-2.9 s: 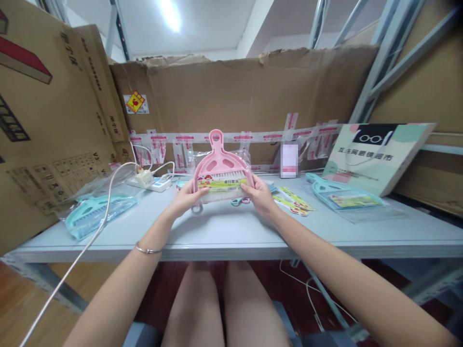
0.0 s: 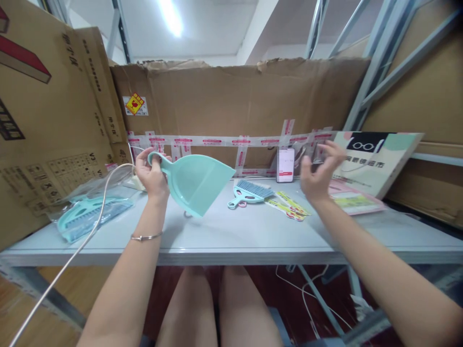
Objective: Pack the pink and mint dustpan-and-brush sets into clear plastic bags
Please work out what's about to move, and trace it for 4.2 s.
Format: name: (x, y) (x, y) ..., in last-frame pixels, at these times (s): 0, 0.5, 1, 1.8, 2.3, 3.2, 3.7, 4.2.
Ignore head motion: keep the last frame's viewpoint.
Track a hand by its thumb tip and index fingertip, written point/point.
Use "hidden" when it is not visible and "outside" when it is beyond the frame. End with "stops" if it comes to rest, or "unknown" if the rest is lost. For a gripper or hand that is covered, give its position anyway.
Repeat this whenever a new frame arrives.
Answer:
mint dustpan: (197, 179) (221, 177) (223, 187) (215, 193) (217, 191) (216, 191) (213, 188) (213, 186)
mint hand brush: (250, 192) hidden hidden (266, 164) (217, 189) (217, 190) (213, 186) (213, 183)
yellow-green paper label: (292, 203) (292, 203) (292, 203) (292, 203) (292, 203) (292, 203) (289, 202) (279, 178)
left hand: (156, 151)/(150, 147) (213, 158)/(210, 147) (214, 182)/(214, 180) (209, 180)/(215, 177) (222, 176)/(226, 176) (219, 175)/(216, 181) (214, 170)/(211, 175) (211, 167)/(208, 171)
right hand: (305, 160)/(315, 149) (231, 176)/(231, 173) unknown

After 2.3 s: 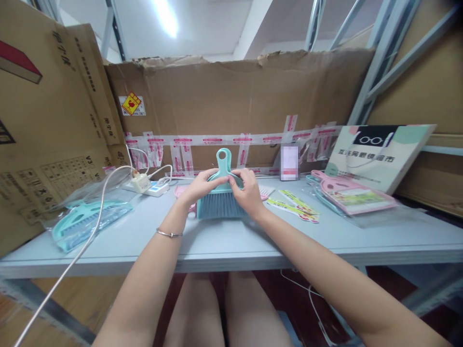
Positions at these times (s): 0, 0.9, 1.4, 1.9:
yellow-green paper label: (299, 204) (299, 204) (296, 201) (286, 176)
left hand: (226, 176)/(229, 176) (222, 175)/(219, 181) (217, 169)/(214, 175) (213, 166)/(211, 171)
right hand: (231, 177)/(230, 178) (241, 171)/(236, 175) (285, 198)/(295, 194) (277, 169)/(281, 170)

